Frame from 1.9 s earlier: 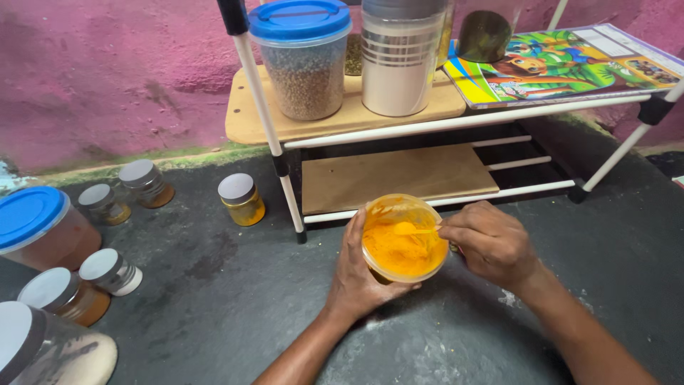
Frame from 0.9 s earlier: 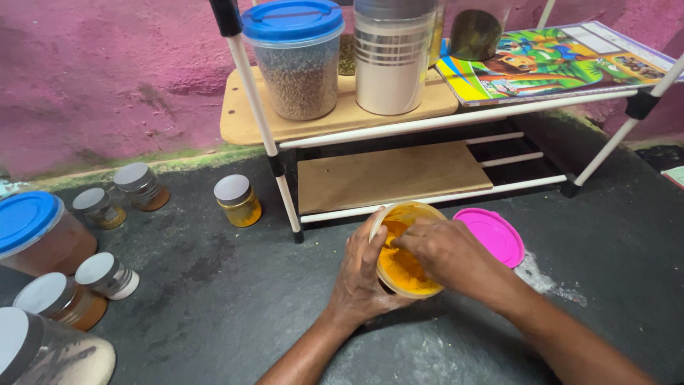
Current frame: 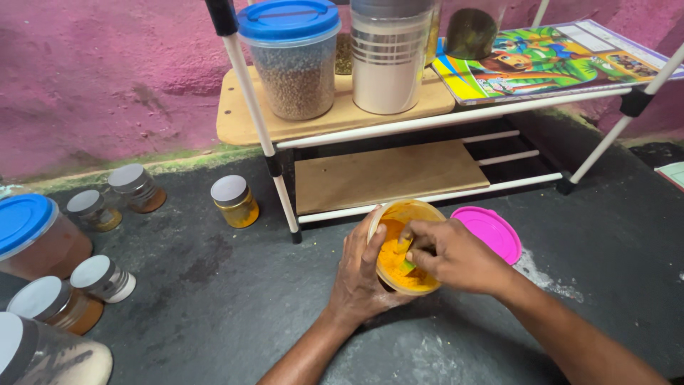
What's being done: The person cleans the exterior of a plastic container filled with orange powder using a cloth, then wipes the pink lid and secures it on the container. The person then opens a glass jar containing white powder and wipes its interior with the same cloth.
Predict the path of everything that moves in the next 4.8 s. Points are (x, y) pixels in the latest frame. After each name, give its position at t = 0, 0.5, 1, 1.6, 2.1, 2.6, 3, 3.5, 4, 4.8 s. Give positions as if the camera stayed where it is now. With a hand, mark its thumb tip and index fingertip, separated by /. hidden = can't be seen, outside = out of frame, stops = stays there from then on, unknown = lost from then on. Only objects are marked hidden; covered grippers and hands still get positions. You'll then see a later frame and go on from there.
clear plastic container of orange powder: (410, 248) (407, 244) (402, 238) (398, 236) (396, 236) (394, 236) (394, 235) (391, 231) (395, 233) (399, 238)
small green plastic spoon: (407, 265) (415, 240) (415, 215) (419, 199) (414, 195) (410, 203) (402, 221) (413, 223) (411, 230) (401, 265)
left hand: (424, 291)/(382, 229) (424, 289)/(376, 222) (418, 287)/(358, 211) (413, 288)/(351, 210) (413, 287)/(350, 208) (411, 285)/(347, 207) (412, 285)/(349, 207) (410, 275)/(342, 202) (410, 280)/(347, 204) (396, 294)/(362, 196)
right hand: (411, 257)/(407, 246) (423, 228)/(424, 215) (442, 205)/(445, 196) (447, 193)/(453, 188) (446, 190)/(451, 187) (441, 207)/(444, 210) (436, 229)/(428, 230) (447, 243)/(441, 236) (441, 235)/(433, 226) (424, 277)/(408, 204)

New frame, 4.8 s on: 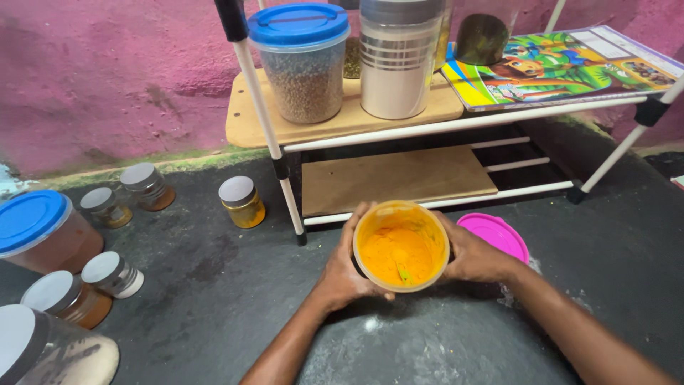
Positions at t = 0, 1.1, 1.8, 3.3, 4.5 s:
small green plastic spoon: (402, 273) (380, 261) (374, 250) (395, 263) (381, 262)
left hand: (397, 302)/(364, 203) (359, 255)/(358, 220) (364, 258)/(360, 217) (374, 282)/(369, 211) (364, 256)/(360, 218)
right hand: (425, 285)/(411, 212) (422, 273)/(427, 217) (413, 268)/(429, 215) (409, 269)/(422, 212) (414, 266)/(426, 211)

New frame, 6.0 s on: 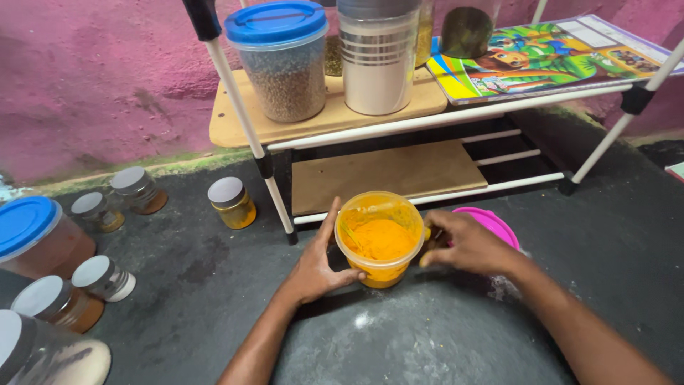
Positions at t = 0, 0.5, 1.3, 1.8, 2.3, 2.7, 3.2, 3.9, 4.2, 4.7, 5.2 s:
round pink lid: (486, 232) (478, 242) (523, 235) (510, 239) stops
small stained wad of cloth: (436, 238) hidden hidden (466, 243) (418, 240) (411, 245) (402, 194) (384, 222) (373, 240) (351, 262) (413, 203)
left hand: (365, 280)/(336, 196) (375, 288)/(330, 198) (380, 286)/(326, 201) (379, 285)/(328, 201) (383, 279)/(319, 200) (386, 276)/(326, 198) (383, 278)/(329, 196) (378, 278)/(363, 229) (377, 274)/(362, 221) (379, 270)/(366, 224) (381, 275)/(362, 218)
right hand: (423, 266)/(422, 237) (446, 262)/(429, 220) (490, 250)/(457, 230) (469, 252)/(461, 243) (422, 250)/(425, 233) (421, 258)/(413, 253) (408, 195)/(401, 186) (334, 248)/(330, 245) (384, 295)/(373, 281) (374, 291)/(360, 273) (422, 203)/(417, 197)

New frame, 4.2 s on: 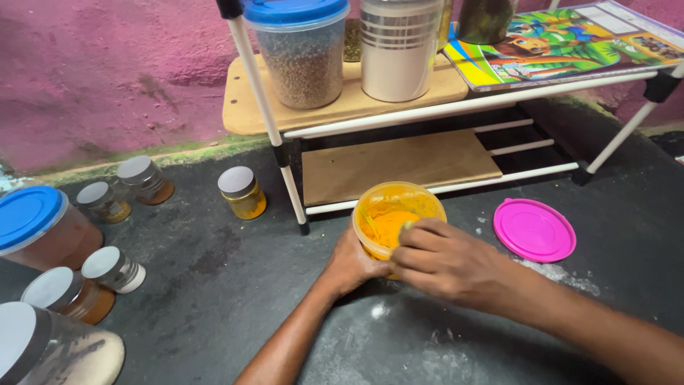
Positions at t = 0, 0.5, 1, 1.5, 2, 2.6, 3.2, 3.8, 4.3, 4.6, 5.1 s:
clear plastic container of orange powder: (398, 227) (400, 223) (398, 227) (403, 233) (404, 229) (391, 235) (393, 234) (393, 235) stops
small stained wad of cloth: (404, 230) (379, 253) (433, 194) (359, 213) (406, 248) (399, 276) (391, 272) (410, 250) (403, 247) (408, 242) (400, 265)
left hand: (399, 266)/(382, 212) (401, 261)/(385, 215) (404, 266)/(382, 208) (401, 277)/(395, 236) (401, 268)/(388, 217) (382, 246)/(373, 208) (384, 245)/(374, 208) (376, 242)/(372, 208) (377, 245)/(374, 212) (372, 243)/(372, 211) (369, 240)/(374, 210)
right hand: (414, 286)/(403, 272) (401, 283)/(388, 264) (442, 194)/(436, 188) (354, 210)/(344, 206) (422, 290)/(409, 275) (415, 286)/(404, 275) (406, 286)/(394, 270) (421, 262)/(413, 247) (413, 265)/(403, 251) (415, 265)/(406, 252) (410, 273)/(402, 262)

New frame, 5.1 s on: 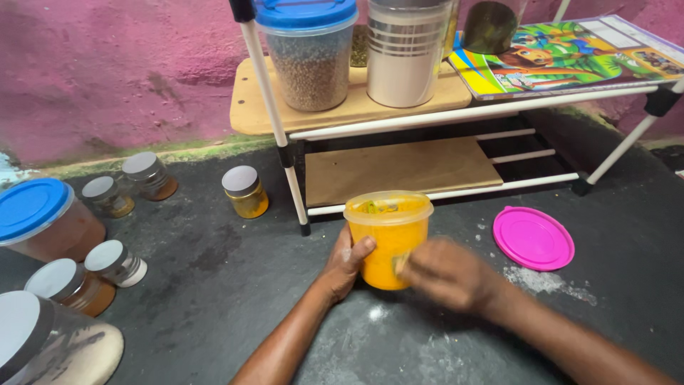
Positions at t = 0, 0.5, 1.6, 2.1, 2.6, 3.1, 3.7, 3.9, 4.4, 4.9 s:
small stained wad of cloth: (401, 265) (400, 280) (399, 281) (406, 265) (409, 235) (406, 239) (415, 242) (404, 273) (407, 262) (409, 232)
left hand: (370, 241)/(376, 212) (382, 249)/(377, 211) (381, 251)/(379, 214) (378, 248)/(378, 214) (375, 246)/(377, 212) (379, 252)/(380, 213) (377, 247)/(381, 213) (381, 254)/(380, 212) (373, 245)/(379, 214) (368, 240)/(374, 211)
right hand: (410, 273)/(402, 262) (412, 287)/(404, 273) (409, 294)/(402, 284) (415, 272)/(404, 260) (419, 247)/(412, 235) (413, 268)/(401, 253) (421, 257)/(413, 245) (414, 282)/(402, 273) (416, 265)/(406, 255) (416, 245)/(409, 232)

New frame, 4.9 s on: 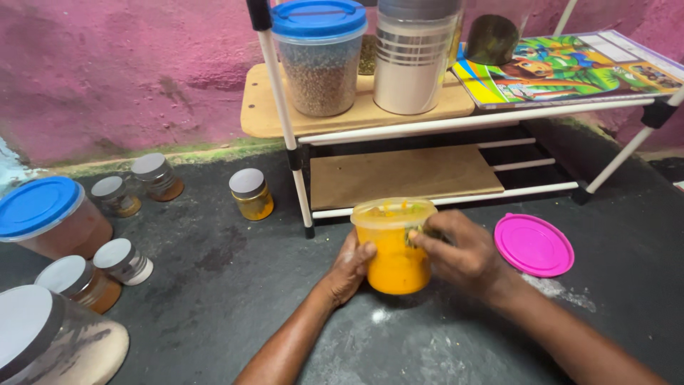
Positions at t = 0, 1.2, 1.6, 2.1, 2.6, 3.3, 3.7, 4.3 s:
small stained wad of cloth: (415, 235) (417, 245) (411, 247) (400, 288) (416, 237) (400, 289) (400, 285) (415, 247)
right hand: (422, 249)/(416, 236) (428, 255)/(420, 246) (418, 258)/(407, 250) (414, 288)/(402, 280) (426, 256)/(414, 245) (411, 293)/(398, 283) (412, 293)/(400, 285) (424, 254)/(414, 247)

